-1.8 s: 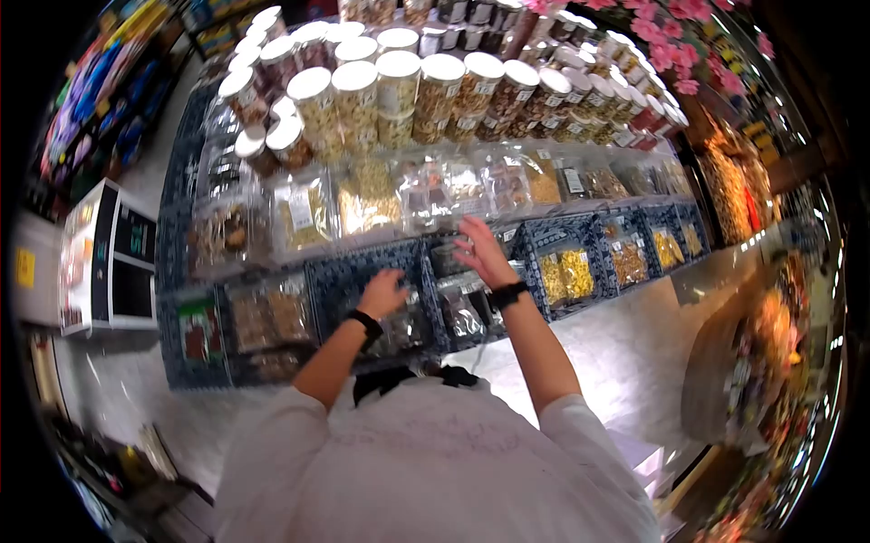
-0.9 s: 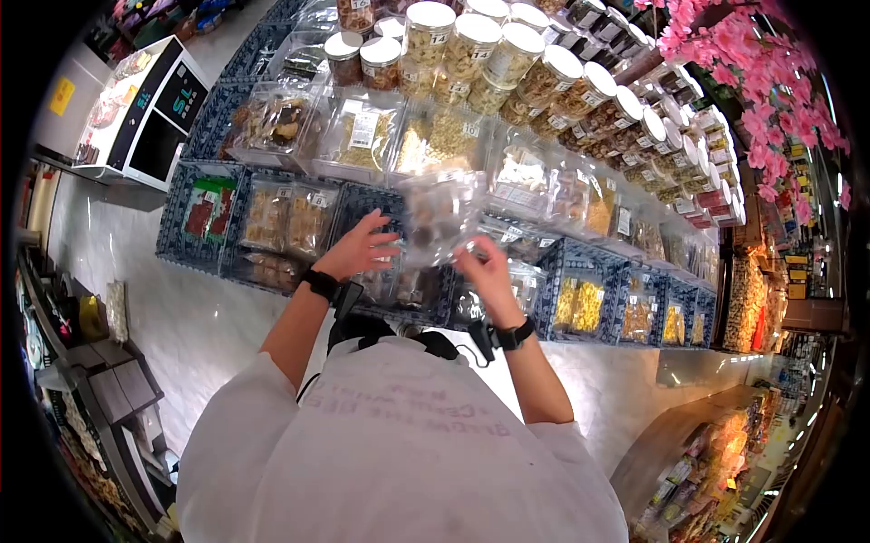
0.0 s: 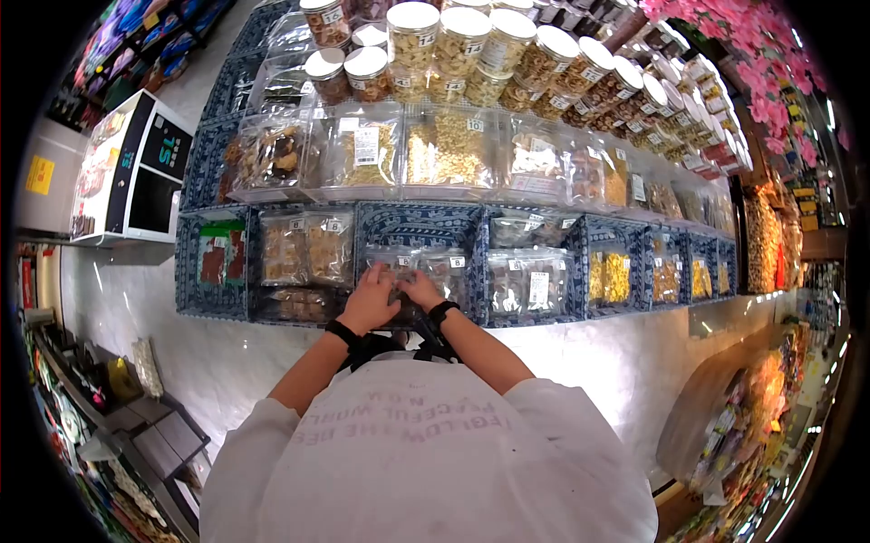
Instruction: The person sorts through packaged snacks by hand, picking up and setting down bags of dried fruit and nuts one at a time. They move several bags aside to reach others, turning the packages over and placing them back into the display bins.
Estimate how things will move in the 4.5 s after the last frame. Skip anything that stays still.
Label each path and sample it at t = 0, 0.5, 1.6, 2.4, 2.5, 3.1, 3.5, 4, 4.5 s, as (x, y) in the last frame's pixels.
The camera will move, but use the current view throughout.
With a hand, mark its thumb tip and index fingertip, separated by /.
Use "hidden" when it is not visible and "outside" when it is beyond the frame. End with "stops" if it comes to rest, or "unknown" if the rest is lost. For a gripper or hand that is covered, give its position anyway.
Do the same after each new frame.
clear bag of brown dried fruit: (586, 174) (586, 174) (586, 174) (590, 174) (589, 173) (502, 266) (449, 281) stops
left hand: (395, 302)/(391, 265) (385, 297)/(386, 271) (396, 290)/(390, 279) (545, 262)/(544, 254) (546, 248)/(544, 235) (495, 289)/(480, 260) (451, 291)/(428, 273) (407, 299)/(403, 275) (404, 315)/(397, 278)
right hand: (394, 279)/(407, 268) (399, 281)/(406, 280) (606, 214)/(599, 213) (580, 166)/(604, 151) (579, 167)/(606, 150) (517, 276)/(524, 243) (440, 278)/(422, 241) (433, 283)/(433, 248) (466, 280)/(462, 266)

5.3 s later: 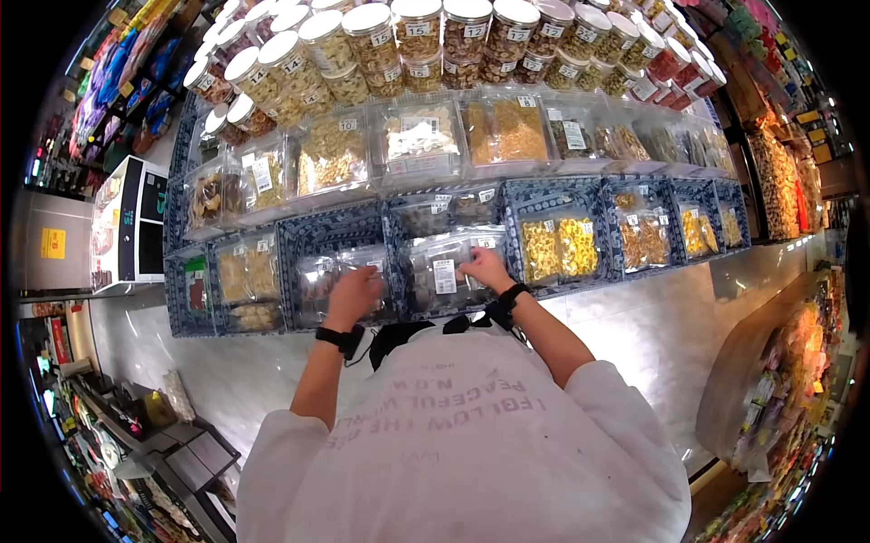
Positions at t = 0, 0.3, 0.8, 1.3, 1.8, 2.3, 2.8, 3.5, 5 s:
clear snack bag with white label: (442, 271) (429, 273) (355, 252) (360, 284) (359, 276) (342, 280) (331, 239) (363, 149) (363, 149)
clear bag of dark snack squares: hidden hidden (466, 258) (480, 267) (462, 270) (353, 277) (331, 234) (365, 147) (365, 147)
left hand: (378, 275)/(370, 266) (411, 289)/(410, 281) (352, 260)/(365, 258) (353, 284)/(360, 280) (351, 273)/(355, 264) (321, 258)/(349, 257) (321, 233)/(330, 221) (336, 196)/(326, 174) (351, 256)/(359, 253)
right hand: (460, 264)/(468, 254) (451, 264)/(456, 268) (405, 264)/(401, 259) (472, 267)/(472, 225) (465, 263)/(468, 238) (363, 259)/(367, 235) (337, 252)/(354, 219) (443, 231)/(444, 221) (439, 216)/(438, 212)

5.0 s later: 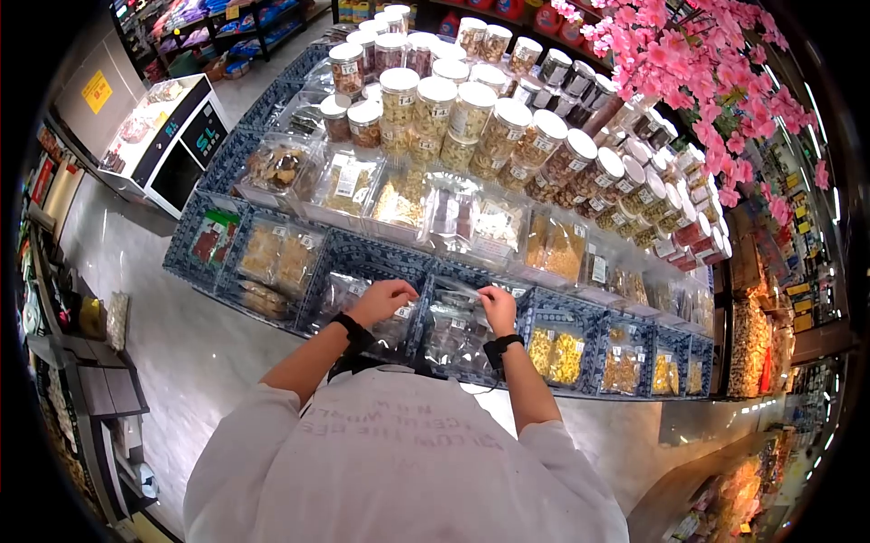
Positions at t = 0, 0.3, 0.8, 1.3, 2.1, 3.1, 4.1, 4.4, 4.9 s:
clear bag of wrapped dark snacks: (458, 293) (460, 303) (426, 292) (365, 221) (358, 181) stops
left hand: (405, 293)/(412, 293) (418, 306)/(419, 289) (413, 278)/(416, 280) (348, 232)/(340, 209) (348, 214)/(344, 200) (363, 203)/(376, 188) (380, 311)/(388, 306) (393, 332)/(400, 327) (426, 326)/(436, 319)
right hand: (482, 293)/(483, 290) (495, 293)/(496, 287) (454, 293)/(455, 282) (367, 237)/(388, 218) (491, 323)/(494, 318) (482, 326)/(484, 313) (440, 331)/(448, 309) (444, 332)/(449, 307) (454, 354)/(448, 329)

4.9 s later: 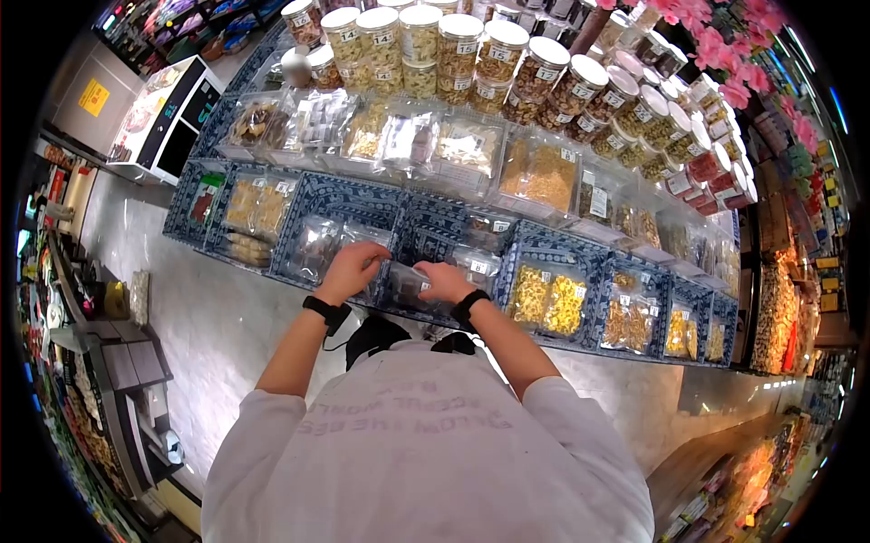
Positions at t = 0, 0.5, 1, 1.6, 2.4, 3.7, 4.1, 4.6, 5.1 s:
clear bag of brown snack cubes: (412, 284) (428, 284) (461, 280) (480, 302) (590, 185) stops
clear bag of reddish snack cubes: (474, 269) (474, 269) (474, 269) (474, 269) (474, 269) (464, 281) (457, 287) (451, 274) (493, 173)
left hand: (375, 258)/(386, 251) (398, 300)/(398, 248) (443, 301)/(445, 231) (467, 316)/(472, 293) (580, 194)/(571, 185) (408, 285)/(413, 284) (408, 285)/(413, 285) (444, 288)/(450, 249) (486, 169)/(463, 141)
right hand: (422, 293)/(417, 266) (446, 279)/(444, 273) (489, 254)/(491, 248) (500, 314)/(496, 303) (597, 187)/(600, 184) (464, 280)/(474, 254) (463, 287)/(465, 266) (464, 279)/(459, 250) (505, 181)/(528, 172)

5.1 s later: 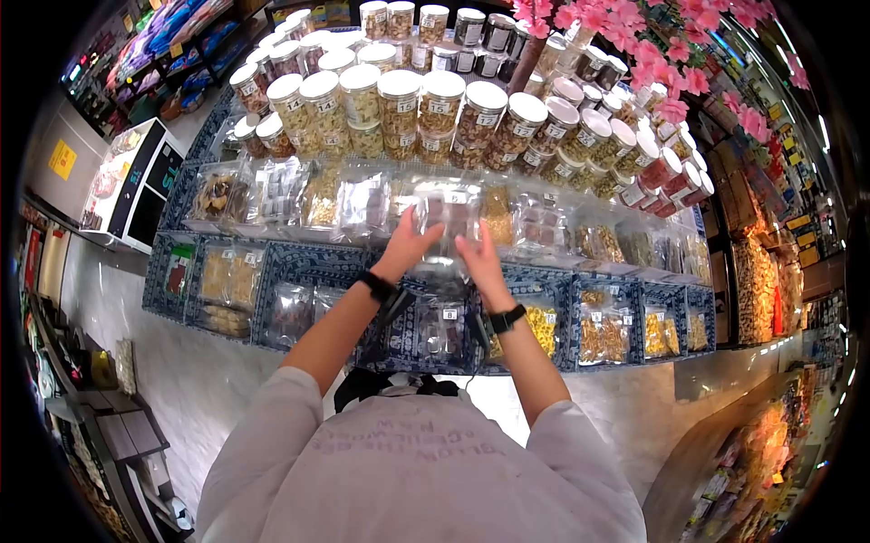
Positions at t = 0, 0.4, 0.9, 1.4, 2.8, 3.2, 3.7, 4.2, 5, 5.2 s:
clear bag of reddish snack cubes: (446, 225) (454, 202) (449, 208) stops
clear bag of dark snacks with price sticker: (446, 278) (446, 278) (446, 278) (446, 278) (438, 328) (442, 329) (404, 308) (361, 308) (381, 325) (372, 327)
left hand: (439, 225)/(414, 198) (443, 216)/(432, 183) (403, 313)/(410, 305) (391, 321)/(397, 314) (430, 312)/(422, 313) (442, 328)/(434, 330) (385, 329)/(379, 306) (355, 317)/(347, 310) (330, 295)/(336, 289) (321, 231)/(316, 209)
right hand: (457, 235)/(480, 219) (457, 213)/(480, 186) (458, 280)/(458, 261) (450, 284)/(452, 256) (445, 350)/(446, 340) (437, 331)/(446, 317) (412, 329)/(413, 305) (374, 318)/(382, 295) (385, 308)/(402, 295) (374, 225)/(386, 213)

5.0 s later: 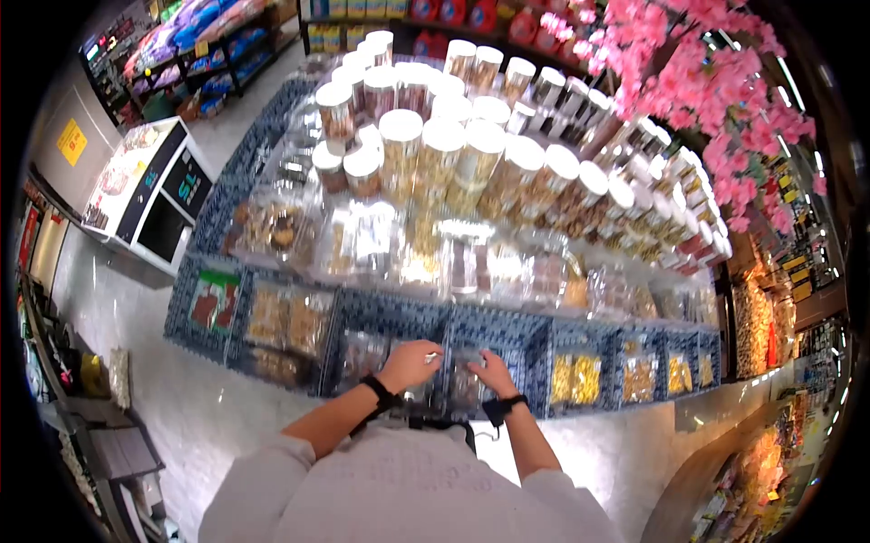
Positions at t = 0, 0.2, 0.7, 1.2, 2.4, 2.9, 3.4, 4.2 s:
clear snack bag with white label: (469, 266) (466, 262) (456, 262) (486, 372) (467, 379) (467, 379) hidden hidden
clear bag of dark snack squares: (470, 266) (468, 261) (458, 260) (491, 371) (506, 377) (501, 383) hidden hidden
clear bag of wrapped dark snacks: (370, 239) (370, 239) (370, 239) (370, 239) (370, 239) (370, 239) (363, 236) (436, 326)
left hand: (438, 356)/(440, 348) (437, 293)/(429, 268) (447, 279)/(433, 260) (488, 391)/(486, 362) (466, 390)/(466, 385) (396, 334)/(400, 327) (351, 258)/(344, 248) (433, 347)/(430, 324)
right hand: (468, 362)/(480, 349) (490, 290)/(498, 278) (468, 278)/(484, 268) (496, 370)/(489, 366) (501, 383)/(520, 363) (479, 351)/(484, 336) (388, 238)/(401, 236) (442, 348)/(456, 310)

